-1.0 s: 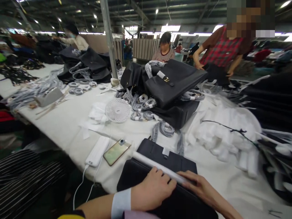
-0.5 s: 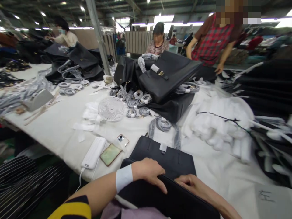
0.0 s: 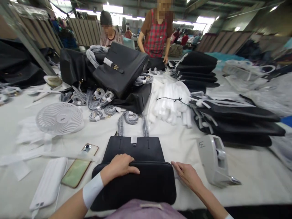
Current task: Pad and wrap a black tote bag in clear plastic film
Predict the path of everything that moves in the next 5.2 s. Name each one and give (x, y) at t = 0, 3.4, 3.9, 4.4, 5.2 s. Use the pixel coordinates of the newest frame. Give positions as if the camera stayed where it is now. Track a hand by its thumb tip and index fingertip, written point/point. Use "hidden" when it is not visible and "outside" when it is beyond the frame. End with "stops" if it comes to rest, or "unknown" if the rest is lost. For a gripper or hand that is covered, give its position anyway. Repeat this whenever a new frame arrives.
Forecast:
black tote bag: (135, 172) (136, 177) (138, 169) (140, 164) (136, 171)
clear plastic film strip: (87, 158) hidden hidden (168, 145) (175, 144)
left hand: (141, 170)/(132, 165) (160, 159)/(160, 145) unknown

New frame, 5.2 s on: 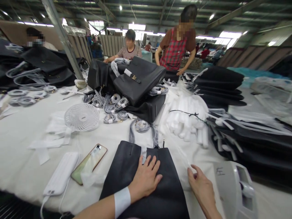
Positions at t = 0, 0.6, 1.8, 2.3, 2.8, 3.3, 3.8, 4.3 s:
clear plastic film strip: (186, 163) (175, 159) (97, 173) (90, 172) (92, 170) (94, 173) (89, 170) (82, 173)
left hand: (163, 175)/(162, 160) (162, 175)/(160, 159) (106, 173)/(100, 176) (107, 175)/(100, 180) (106, 178)/(101, 182) (106, 180)/(97, 183) (105, 179)/(97, 182) (70, 164)/(66, 164)
right hand: (190, 168)/(192, 166) (178, 146)/(177, 143) (134, 177)/(137, 162) (136, 179)/(138, 165) (135, 182)/(138, 166) (135, 184)/(138, 167) (136, 179)/(138, 166) (134, 178)/(137, 164)

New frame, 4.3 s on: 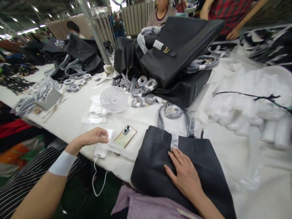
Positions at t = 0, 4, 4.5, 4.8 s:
black tote bag: (180, 173) hidden (207, 179) (208, 175)
clear plastic film strip: (120, 150) outside stops
white foam strip: hidden (235, 174) (261, 196) (267, 184)
right hand: (166, 165)/(169, 152) (244, 198)/(243, 187) (275, 211)/(261, 212) (274, 199)/(263, 201)

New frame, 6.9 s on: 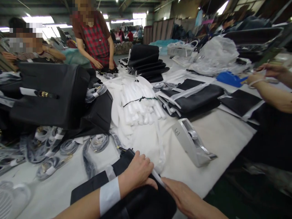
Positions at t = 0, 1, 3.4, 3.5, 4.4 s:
black tote bag: (123, 192) (122, 192) (115, 191) (117, 187) outside
white foam strip: (155, 175) (158, 182) hidden hidden hidden
left hand: (161, 192)/(149, 168) (162, 202)/(151, 179) outside/(91, 201) (100, 218)/(93, 201) outside
right hand: (165, 188)/(156, 187) (177, 194)/(170, 195) (135, 171)/(132, 166) (125, 144)/(127, 138) (123, 141)/(123, 143)

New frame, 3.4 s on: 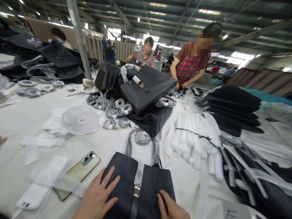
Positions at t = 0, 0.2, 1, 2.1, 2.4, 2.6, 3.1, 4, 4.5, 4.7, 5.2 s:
black tote bag: (137, 190) (139, 189) (131, 198) (120, 192) (123, 193) (127, 189) (127, 188) (127, 192) (129, 188) (129, 187) (126, 188)
white foam strip: hidden hidden (154, 160) (93, 150) (109, 160) (111, 165) (101, 177) (91, 196) (98, 188) (97, 188) (94, 188)
left hand: (113, 191)/(120, 175) (114, 193)/(121, 176) (100, 175)/(108, 171) (89, 167)/(93, 164) (98, 178)/(95, 182) (98, 185)/(98, 189) (96, 181)/(100, 179) (89, 211)/(85, 218) (89, 210)/(92, 211) (91, 207)/(90, 212) (81, 206)/(91, 200)
right hand: (162, 196)/(159, 189) (168, 164)/(169, 160) (180, 164)/(174, 164) (100, 185)/(104, 183) (100, 188)/(105, 186) (100, 190)/(107, 187) (101, 183)/(103, 169) (96, 186)/(103, 186) (99, 191)/(104, 175) (98, 184)/(105, 177) (100, 179)/(105, 176)

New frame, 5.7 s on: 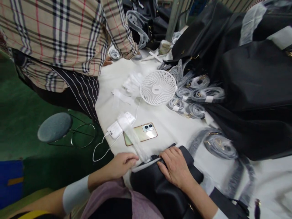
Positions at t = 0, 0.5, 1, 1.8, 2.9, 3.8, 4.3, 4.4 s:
black tote bag: (178, 192) (181, 194) (191, 204) (172, 212) (185, 217) stops
clear plastic film strip: (133, 139) (133, 139) (133, 139) (133, 139) outside hidden outside outside
white foam strip: (147, 165) (160, 160) (160, 160) hidden hidden (161, 160) stops
left hand: (136, 162)/(139, 163) (153, 175)/(155, 164) (152, 168)/(155, 163) (158, 181)/(163, 170) outside outside outside outside
right hand: (159, 161)/(160, 159) (159, 162)/(163, 157) (160, 157)/(161, 152) outside outside unknown

